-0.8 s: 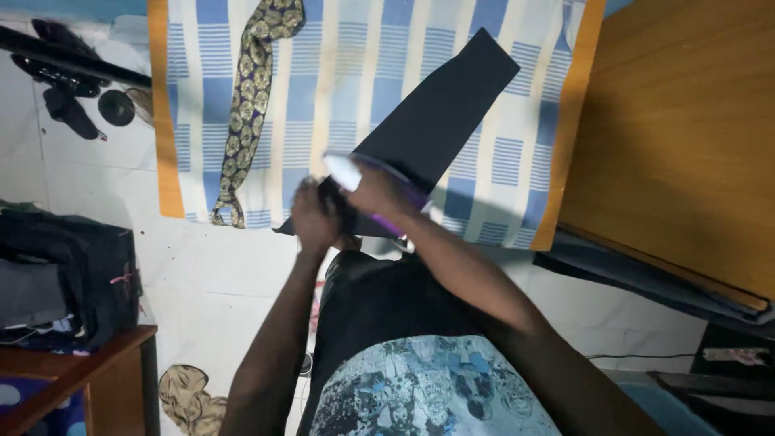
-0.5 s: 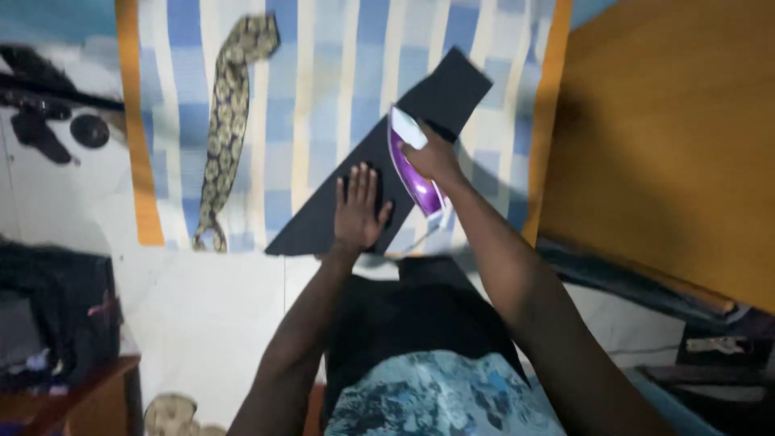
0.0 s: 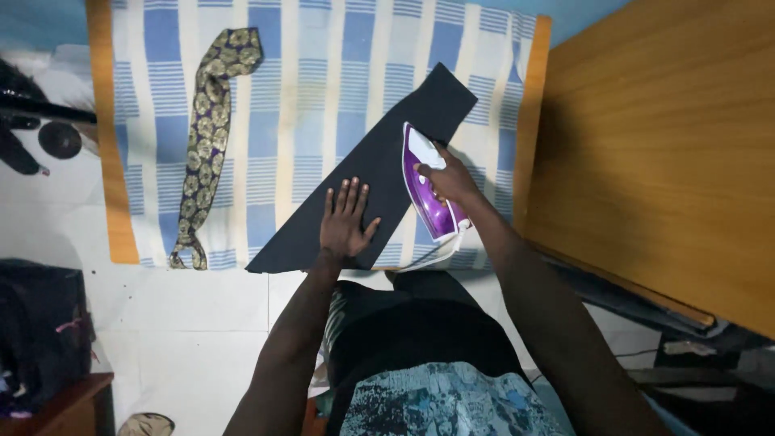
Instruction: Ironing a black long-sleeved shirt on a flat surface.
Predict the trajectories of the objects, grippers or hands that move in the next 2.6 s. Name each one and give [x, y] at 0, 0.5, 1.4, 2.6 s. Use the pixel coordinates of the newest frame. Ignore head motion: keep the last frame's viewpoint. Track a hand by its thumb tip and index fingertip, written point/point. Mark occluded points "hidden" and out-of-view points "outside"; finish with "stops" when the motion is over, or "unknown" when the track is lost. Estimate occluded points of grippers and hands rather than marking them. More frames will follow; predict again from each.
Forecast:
purple and white iron: [430, 184] [385, 187] [190, 248] [156, 186]
black long-sleeved shirt: [369, 176] [369, 176] [369, 176] [353, 179]
left hand: [378, 219]/[364, 185] [341, 217]/[315, 190] [221, 290]/[225, 287] [271, 253]/[257, 235]
right hand: [416, 168]/[434, 141] [363, 181]/[373, 146] [166, 250]/[164, 214] [356, 155]/[347, 131]

